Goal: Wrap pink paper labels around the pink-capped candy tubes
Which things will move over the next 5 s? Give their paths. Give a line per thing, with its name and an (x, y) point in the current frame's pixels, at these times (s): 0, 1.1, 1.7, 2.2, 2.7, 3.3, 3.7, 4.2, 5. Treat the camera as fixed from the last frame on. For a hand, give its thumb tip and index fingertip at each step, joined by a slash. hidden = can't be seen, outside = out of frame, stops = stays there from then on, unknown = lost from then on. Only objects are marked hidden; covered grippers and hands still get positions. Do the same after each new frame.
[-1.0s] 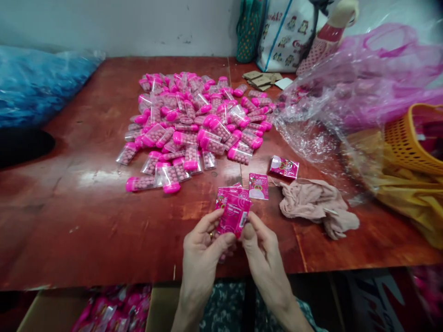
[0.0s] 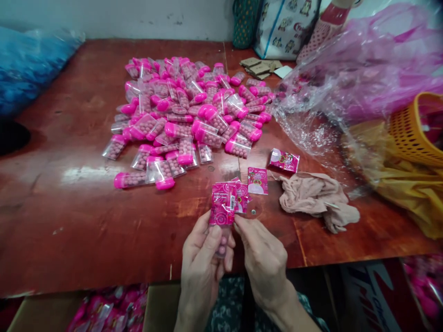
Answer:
pink-capped clear candy tube: (221, 234) (219, 227) (220, 227) (209, 220) (213, 219) (212, 215) (210, 218) stops
pink printed label sleeve: (223, 206) (221, 203) (222, 203) (209, 197) (215, 197) (214, 194) (211, 194) stops
left hand: (223, 226)/(224, 214) (222, 220)/(225, 229) (221, 221)/(220, 214) (209, 216)/(208, 207) (215, 214)/(212, 205) (212, 212)/(215, 220) (210, 214)/(213, 213) (211, 211)/(213, 209) (205, 212)/(209, 222)
right hand: (241, 235)/(233, 218) (239, 231)/(229, 235) (235, 227)/(232, 241) (225, 237)/(224, 249) (236, 223)/(224, 214) (232, 209)/(228, 216) (228, 216)/(218, 210) (227, 208)/(221, 218) (225, 213)/(220, 208)

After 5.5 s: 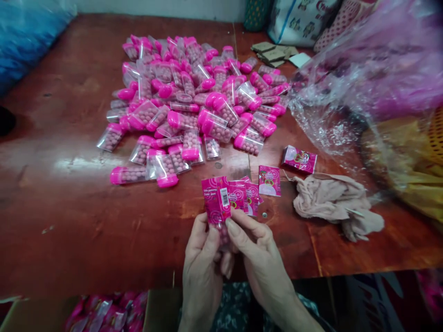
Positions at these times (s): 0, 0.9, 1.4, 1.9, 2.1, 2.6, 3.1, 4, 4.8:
pink-capped clear candy tube: (221, 231) (233, 231) (244, 240) (242, 246) (240, 247) (239, 247) (245, 237) (243, 238) (237, 240)
pink printed label sleeve: (217, 200) (220, 210) (236, 213) (235, 214) (233, 215) (234, 216) (240, 205) (238, 208) (232, 213)
left hand: (219, 223)/(221, 220) (225, 238)/(214, 219) (242, 240)/(241, 247) (224, 247)/(230, 236) (214, 244)/(231, 237) (220, 243)/(236, 243) (211, 235)/(225, 231) (225, 234)/(232, 235) (217, 231)/(224, 239)
right hand: (227, 228)/(219, 212) (237, 246)/(234, 214) (240, 258)/(236, 235) (244, 249)/(236, 266) (243, 249)/(238, 268) (240, 248)/(237, 268) (246, 239)/(241, 256) (243, 239)/(236, 256) (238, 241)/(229, 261)

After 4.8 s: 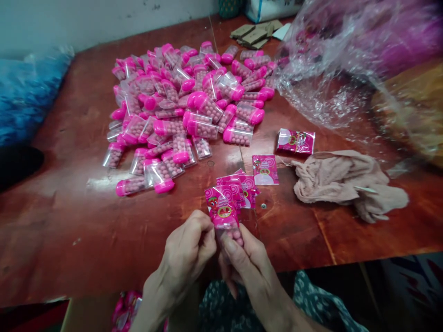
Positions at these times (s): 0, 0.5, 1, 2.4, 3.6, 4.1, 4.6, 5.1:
pink-capped clear candy tube: (228, 235) (226, 235) (225, 237) (225, 230) (232, 224) (230, 226) (230, 222) (224, 225)
pink printed label sleeve: (222, 208) (218, 209) (217, 212) (219, 202) (225, 197) (225, 200) (218, 199) (208, 200)
left hand: (209, 228)/(215, 235) (209, 231)/(213, 237) (207, 234)/(212, 239) (206, 228)/(216, 226) (220, 223)/(220, 232) (219, 227)/(222, 238) (223, 207)/(222, 200) (212, 207)/(227, 203)
right hand: (227, 236)/(223, 256) (225, 243)/(223, 254) (222, 241)/(223, 259) (225, 232)/(221, 248) (229, 242)/(227, 237) (229, 238)/(224, 237) (228, 229)/(224, 224) (223, 235)/(215, 227)

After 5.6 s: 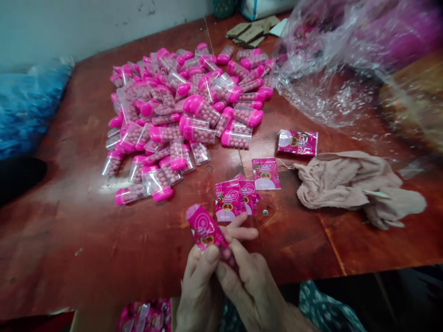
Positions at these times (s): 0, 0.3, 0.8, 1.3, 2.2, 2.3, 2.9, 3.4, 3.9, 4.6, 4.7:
pink-capped clear candy tube: (221, 251) (221, 237) (221, 240) (227, 241) (226, 235) (228, 235) (231, 230) (234, 232) (239, 229) (232, 230) (234, 231)
pink printed label sleeve: (206, 229) (207, 213) (206, 218) (215, 218) (218, 207) (220, 206) (223, 205) (224, 208) (235, 200) (228, 203) (230, 203)
left hand: (216, 241)/(236, 238) (225, 220)/(236, 223) (202, 232)/(227, 232) (215, 233)/(234, 219) (224, 234)/(234, 233) unknown
right hand: (218, 261)/(208, 241) (221, 248)/(212, 241) (222, 242)/(221, 261) (224, 244)/(221, 257) (229, 231)/(225, 252) (230, 229)/(225, 249) (228, 237)/(228, 246) (234, 238)/(232, 251) (239, 228)/(235, 248) (230, 229)/(227, 248) (232, 231)/(226, 245)

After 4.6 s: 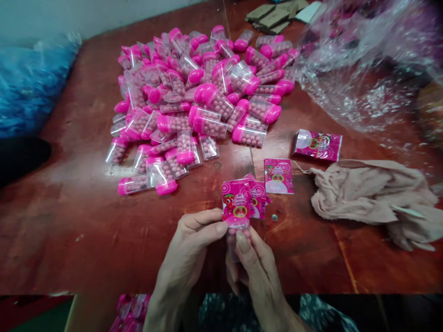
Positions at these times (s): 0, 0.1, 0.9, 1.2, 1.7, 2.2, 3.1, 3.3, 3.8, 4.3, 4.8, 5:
pink-capped clear candy tube: (239, 233) (241, 234) (240, 231) (241, 230) (235, 237) (237, 262) (235, 284) (247, 291) (255, 299) (253, 297) (270, 300) (267, 312)
pink printed label sleeve: (236, 204) (238, 204) (237, 201) (238, 200) (232, 209) (233, 236) (251, 255) (268, 262) (273, 270) (284, 281) (288, 281) (273, 295)
left hand: (229, 223)/(239, 221) (232, 227)/(242, 231) (222, 228)/(232, 228) (226, 224)/(230, 236) (225, 222)/(238, 213) unknown
right hand: (238, 232)/(232, 252) (240, 235)/(231, 248) (242, 231)/(233, 251) (241, 230)/(233, 249) (235, 237)/(224, 248) (235, 286)/(229, 257) (234, 284)/(231, 282) (234, 279)/(231, 269) (247, 306)/(234, 272) (256, 285)/(242, 261) (255, 293)/(246, 269) (247, 310)/(239, 289)

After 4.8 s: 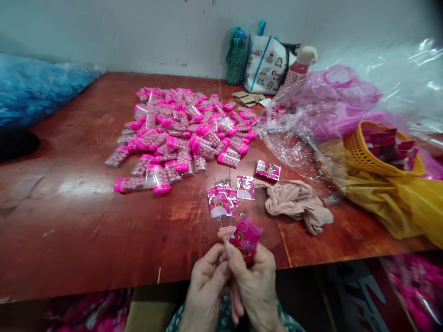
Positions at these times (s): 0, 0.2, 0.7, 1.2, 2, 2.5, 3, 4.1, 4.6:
pink-capped clear candy tube: (235, 252) (232, 256) (230, 249) (225, 243) (231, 240) (221, 241) (227, 249) (219, 242) (223, 237)
pink printed label sleeve: (246, 238) (236, 245) (242, 229) (230, 221) (232, 218) (232, 225) (230, 229) (215, 223) (220, 218)
left hand: (234, 258)/(239, 253) (228, 259)/(235, 251) (236, 259)/(236, 242) (221, 241)/(229, 254) (219, 248)/(217, 239) (215, 238)/(217, 231) (211, 260)/(223, 252) (211, 246)/(214, 259) (217, 233)/(217, 242)
right hand: (226, 243)/(221, 236) (220, 252)/(217, 241) (226, 236)/(217, 241) (227, 233)/(215, 236) (234, 231)/(223, 236) (218, 249)/(211, 251) (226, 254)/(218, 269) (228, 245)/(220, 244) (228, 241)/(218, 245)

